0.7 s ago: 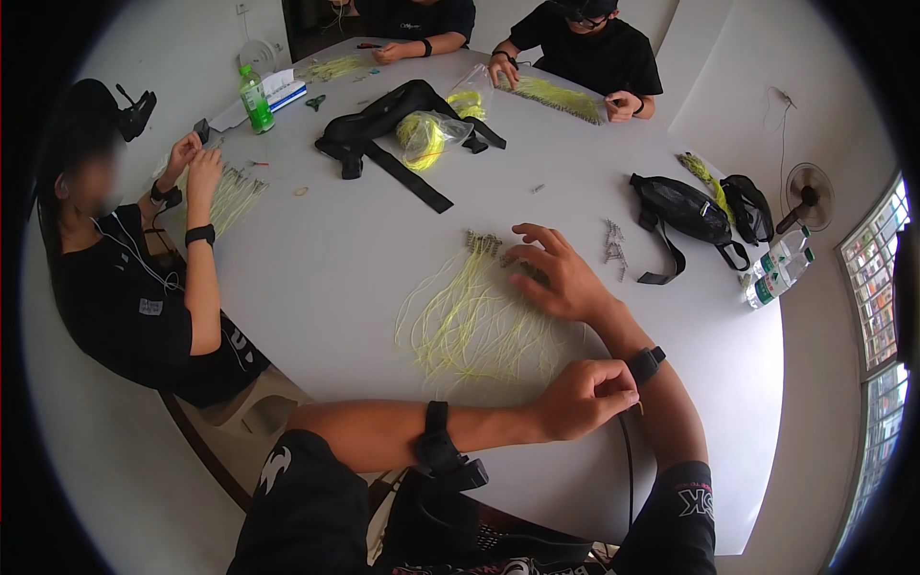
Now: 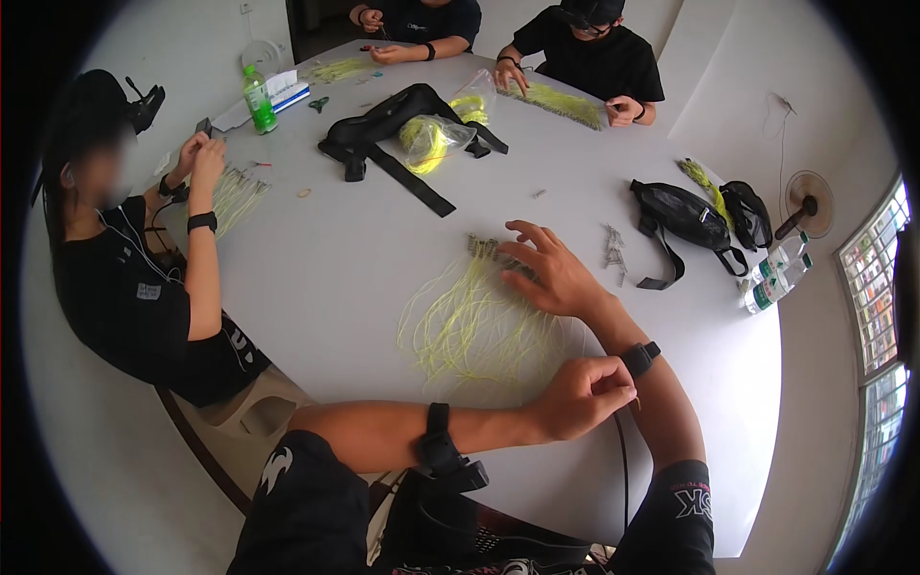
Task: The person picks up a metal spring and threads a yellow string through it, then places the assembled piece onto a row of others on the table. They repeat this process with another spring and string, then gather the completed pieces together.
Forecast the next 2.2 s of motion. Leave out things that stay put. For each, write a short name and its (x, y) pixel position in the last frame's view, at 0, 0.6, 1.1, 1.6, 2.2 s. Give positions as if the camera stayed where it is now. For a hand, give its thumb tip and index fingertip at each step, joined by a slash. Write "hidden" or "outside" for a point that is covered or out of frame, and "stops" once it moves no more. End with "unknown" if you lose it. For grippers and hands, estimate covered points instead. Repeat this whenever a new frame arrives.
right hand: (510, 276)/(506, 249) (504, 272)/(498, 247) (498, 273)/(491, 245) (498, 273)/(492, 250) (491, 272)/(484, 245)

